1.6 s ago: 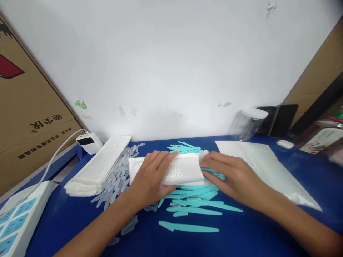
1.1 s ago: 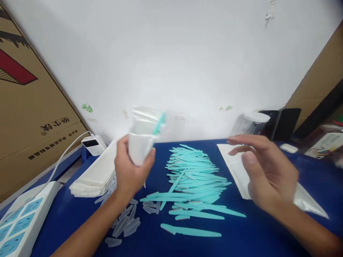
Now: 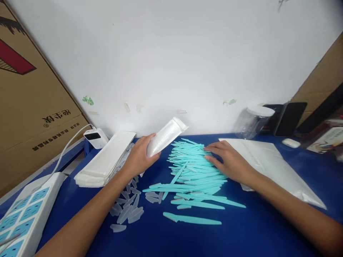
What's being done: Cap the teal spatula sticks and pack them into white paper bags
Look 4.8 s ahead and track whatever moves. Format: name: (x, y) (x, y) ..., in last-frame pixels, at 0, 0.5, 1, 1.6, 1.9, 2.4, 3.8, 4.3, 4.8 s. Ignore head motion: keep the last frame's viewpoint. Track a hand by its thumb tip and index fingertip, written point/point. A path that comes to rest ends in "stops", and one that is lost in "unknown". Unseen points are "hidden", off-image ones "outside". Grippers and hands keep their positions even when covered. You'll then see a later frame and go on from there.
white padded bag: (163, 139) (158, 151) stops
teal spatula stick: hidden hidden hidden hidden hidden (192, 151) (190, 161) stops
teal spatula stick: hidden hidden hidden hidden hidden (191, 148) (191, 160) stops
clear plastic cap: hidden hidden hidden (151, 196) (155, 193) (160, 170) (174, 168) stops
left hand: (158, 151)/(156, 134) (156, 148)/(151, 141) (132, 162)/(126, 157) (149, 211)/(147, 193) (156, 200)/(150, 194) (165, 174)/(158, 176) (179, 165)/(177, 170) (177, 169)/(185, 166) (178, 171)/(187, 162)
right hand: (206, 156)/(202, 151) (206, 155)/(203, 154) (178, 195)/(175, 188) (201, 160)/(200, 162) (207, 152)/(206, 155) (206, 151)/(209, 160) (212, 152)/(207, 155) (214, 152)/(208, 156) (212, 156)/(207, 157)

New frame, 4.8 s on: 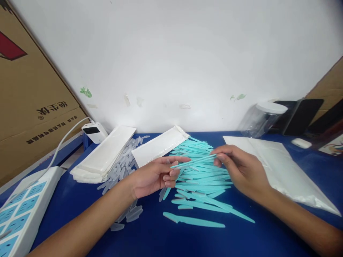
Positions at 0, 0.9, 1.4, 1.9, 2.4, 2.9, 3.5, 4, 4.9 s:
teal spatula stick: (194, 161) (213, 163) (225, 170) (227, 172) (226, 175) (220, 183) (217, 194) (208, 165) (205, 171)
teal spatula stick: (195, 160) (201, 140) (202, 147) (200, 153) (199, 155) (196, 158) (193, 161) (198, 150) (197, 162)
clear plastic cap: (176, 166) (202, 169) (219, 180) (223, 183) (221, 185) (214, 195) (212, 209) (195, 170) hidden
clear plastic cap: hidden hidden (174, 162) (177, 163) (176, 164) (180, 161) (178, 164) (186, 159) (181, 166)
left hand: (181, 170)/(190, 160) (176, 155)/(175, 169) (178, 164)/(175, 169) (181, 166)/(172, 175) (182, 164)/(177, 175) (184, 161)/(182, 175) (186, 162)/(185, 176) (184, 158)/(187, 172) (187, 165)/(190, 172)
right hand: (218, 155)/(213, 157) (221, 143)/(219, 147) (218, 144)/(217, 150) (219, 145)/(219, 152) (218, 148)/(217, 155) (214, 152)/(213, 160) (210, 157)/(206, 165) (219, 147)/(216, 143) (212, 156)/(209, 162)

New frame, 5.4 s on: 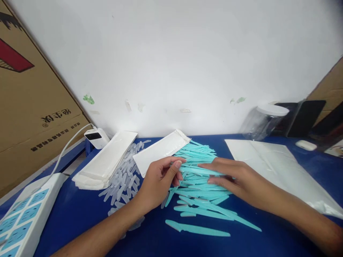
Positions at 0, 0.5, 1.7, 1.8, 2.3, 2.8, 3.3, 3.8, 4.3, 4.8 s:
white padded bag: (160, 151) (160, 151) (173, 142) (177, 145) (188, 158) (187, 163) (185, 168) (145, 137) (152, 133) (159, 118)
teal spatula stick: (202, 171) (198, 169) (215, 138) (215, 140) (218, 157) hidden hidden hidden hidden hidden
teal spatula stick: (200, 169) (197, 167) (215, 134) (215, 136) (218, 157) hidden hidden hidden hidden hidden
left hand: (184, 161)/(187, 163) (185, 165)/(188, 163) (164, 160)/(161, 135) (167, 162)/(164, 138) (171, 170)/(176, 149) (174, 176)/(178, 154) (177, 176)/(181, 158) (160, 147)/(144, 135) (160, 147)/(143, 133) (169, 128)/(149, 117)
right hand: (209, 179)/(196, 168) (211, 172)/(199, 167) (232, 138)/(229, 147) (233, 139)/(230, 148) (228, 160)/(217, 156) (220, 171)/(211, 172) (216, 174)/(208, 176) (229, 156)/(220, 156) (224, 156)/(219, 158) (223, 154)/(218, 156)

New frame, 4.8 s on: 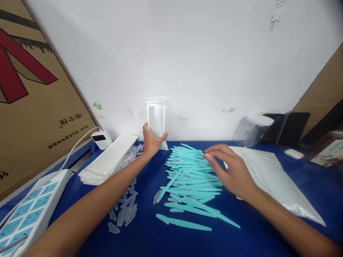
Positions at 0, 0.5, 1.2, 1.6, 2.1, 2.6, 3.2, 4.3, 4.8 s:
teal spatula stick: hidden hidden hidden hidden (171, 156) (169, 159) (168, 160) stops
clear plastic cap: hidden hidden hidden (141, 167) (165, 160) (169, 160) (170, 162) stops
left hand: (166, 133)/(149, 122) (144, 146)/(140, 149) (135, 164)/(131, 164) (141, 168)/(139, 167) (163, 162)/(162, 163) (168, 163)/(167, 163) stops
right hand: (208, 157)/(205, 159) (204, 162)/(203, 160) (203, 162)/(207, 164) (205, 159)/(206, 161) (203, 159)/(205, 163) (203, 160)/(204, 164) (202, 161)/(204, 167) (204, 160)/(206, 165) (206, 158)/(208, 164)

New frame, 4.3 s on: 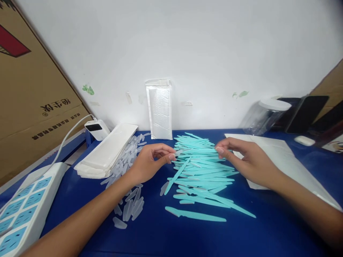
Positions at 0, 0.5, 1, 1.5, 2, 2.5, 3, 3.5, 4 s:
teal spatula stick: (197, 151) (197, 150) (198, 153) (216, 129) (213, 139) (213, 139) (213, 139) (213, 139) hidden
small bunch of teal sticks: hidden hidden hidden hidden hidden (201, 149) (204, 142) (216, 128) (204, 136)
clear plastic cap: (178, 153) (178, 152) (181, 157) (205, 129) (205, 134) (205, 134) hidden hidden hidden
clear plastic cap: hidden hidden hidden hidden hidden hidden (138, 163) (144, 167) (157, 156)
left hand: (177, 155)/(175, 155) (176, 155)/(175, 155) (179, 159)/(178, 159) (166, 149)/(164, 150) (150, 144)/(147, 145) (145, 151)/(145, 151) (143, 166)/(139, 161) (146, 168)/(139, 169) (161, 159)/(155, 161)
right hand: (218, 148)/(219, 154) (220, 147)/(220, 153) (214, 155)/(215, 161) (227, 134)/(227, 138) (222, 145)/(223, 147) (213, 149)/(218, 153) (218, 143)/(223, 149) (232, 130)/(236, 136) (219, 140)/(224, 148)

